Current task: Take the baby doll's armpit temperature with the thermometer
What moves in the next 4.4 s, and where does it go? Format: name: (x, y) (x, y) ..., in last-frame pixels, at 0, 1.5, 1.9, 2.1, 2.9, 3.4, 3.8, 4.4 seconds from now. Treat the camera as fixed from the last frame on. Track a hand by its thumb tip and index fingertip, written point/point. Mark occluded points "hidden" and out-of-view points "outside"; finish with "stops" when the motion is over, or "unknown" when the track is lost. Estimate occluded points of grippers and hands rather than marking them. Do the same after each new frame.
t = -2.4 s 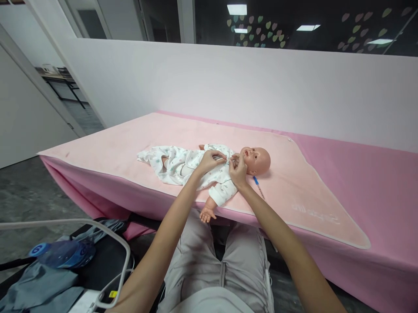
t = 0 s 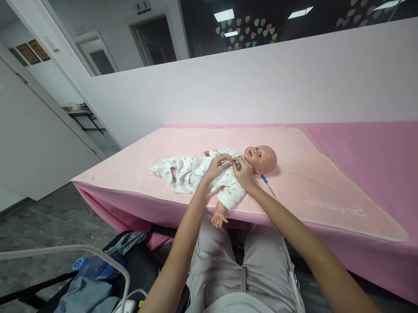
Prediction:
left hand: (232, 164)/(233, 162) (219, 172)/(220, 166) (218, 171)/(220, 168) (218, 170)/(220, 168) (216, 169)/(219, 169) stops
right hand: (235, 164)/(231, 161) (224, 169)/(216, 167) (223, 168)/(216, 167) (223, 167)/(217, 167) (221, 172)/(214, 169) (220, 171)/(213, 166) stops

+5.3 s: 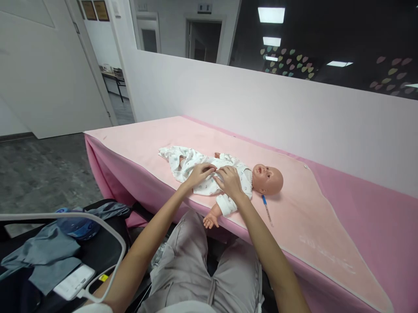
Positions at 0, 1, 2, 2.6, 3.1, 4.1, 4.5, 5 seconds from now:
right hand: (215, 177)/(215, 173) (214, 174)/(215, 175) (215, 173)/(215, 175) (215, 173)/(215, 175) (215, 173)/(215, 175) (215, 174)/(215, 176) (245, 180)/(242, 175) (268, 214)/(267, 213)

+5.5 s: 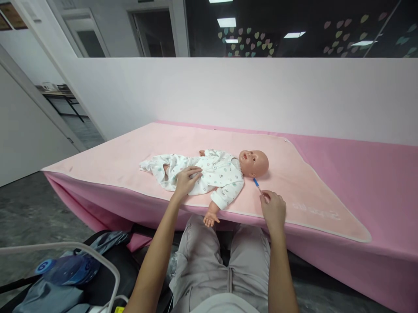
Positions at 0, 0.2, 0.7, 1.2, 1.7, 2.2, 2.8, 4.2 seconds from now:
thermometer with blue end: (260, 190) (259, 189) (263, 191) (263, 191) (257, 188) (258, 181) (259, 170) (251, 186)
left hand: (201, 173)/(203, 171) (201, 173)/(202, 172) (200, 173)/(202, 172) (199, 173)/(201, 173) (199, 173)/(201, 172) (199, 173)/(201, 173) (199, 173)/(202, 173) (227, 157)/(227, 156)
right hand: (263, 195)/(261, 193) (264, 196)/(261, 193) (269, 192)/(270, 185) (266, 181)/(263, 189) (254, 184)/(257, 193) (255, 166)/(254, 161) (263, 157)/(256, 159) (257, 186)/(248, 182)

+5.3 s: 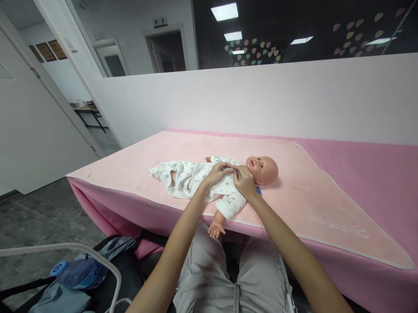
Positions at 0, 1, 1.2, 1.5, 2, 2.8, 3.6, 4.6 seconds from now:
left hand: (234, 170)/(235, 168) (233, 169)/(235, 168) (232, 168)/(233, 168) (231, 167)/(232, 168) (233, 167)/(234, 168) (234, 169)/(235, 168) (221, 170)/(223, 173) (221, 169)/(223, 166)
right hand: (236, 172)/(231, 169) (237, 172)/(233, 168) (236, 171)/(232, 166) (235, 170)/(231, 166) (236, 170)/(232, 167) (237, 170)/(233, 168) (226, 176)/(221, 171) (227, 173)/(225, 173)

